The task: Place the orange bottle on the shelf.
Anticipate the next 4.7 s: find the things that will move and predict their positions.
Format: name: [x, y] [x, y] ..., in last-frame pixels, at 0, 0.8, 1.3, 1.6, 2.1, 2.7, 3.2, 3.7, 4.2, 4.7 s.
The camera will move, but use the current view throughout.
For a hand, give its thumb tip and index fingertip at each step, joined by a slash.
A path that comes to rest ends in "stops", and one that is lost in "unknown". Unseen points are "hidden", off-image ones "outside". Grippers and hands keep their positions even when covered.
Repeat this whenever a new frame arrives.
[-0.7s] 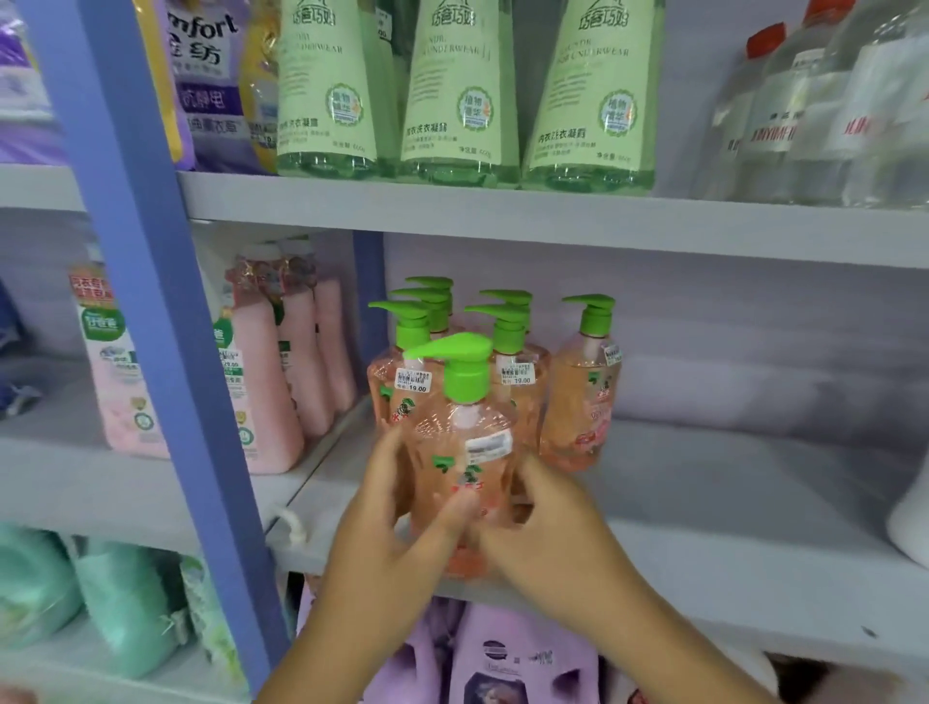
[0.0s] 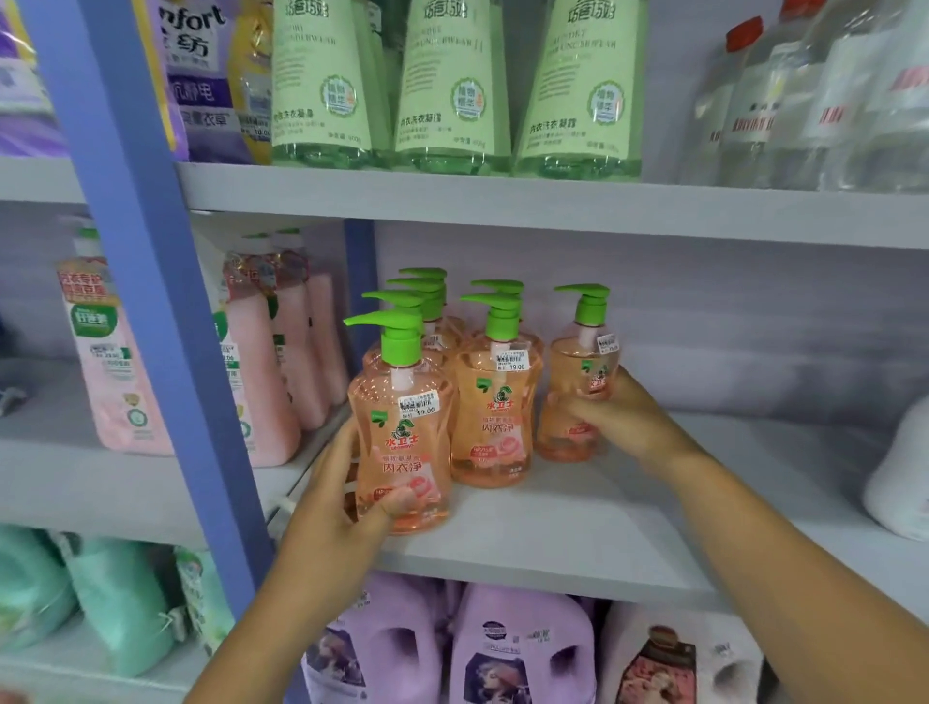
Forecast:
orange bottle with green pump: [402, 435] [401, 432] [406, 426] [408, 422] [407, 421] [412, 415] [419, 404] [421, 396] stops
orange bottle with green pump: [579, 383] [499, 440] [501, 433] [500, 433] [502, 425] [502, 417] [505, 406] [504, 398] stops
left hand: [412, 488]/[387, 409] [412, 475]/[384, 401] [409, 472]/[394, 401] [410, 467]/[395, 398] [409, 465]/[390, 392] [413, 459]/[406, 397] [420, 446]/[412, 387] [423, 437]/[409, 383] [424, 434]/[401, 388] [436, 441]/[407, 386]
right hand: [554, 402]/[556, 384] [478, 490]/[517, 426] [478, 481]/[514, 411] [477, 482]/[510, 421] [474, 472]/[503, 419] [478, 463]/[501, 410] [484, 450]/[503, 405] [499, 442]/[519, 404] stops

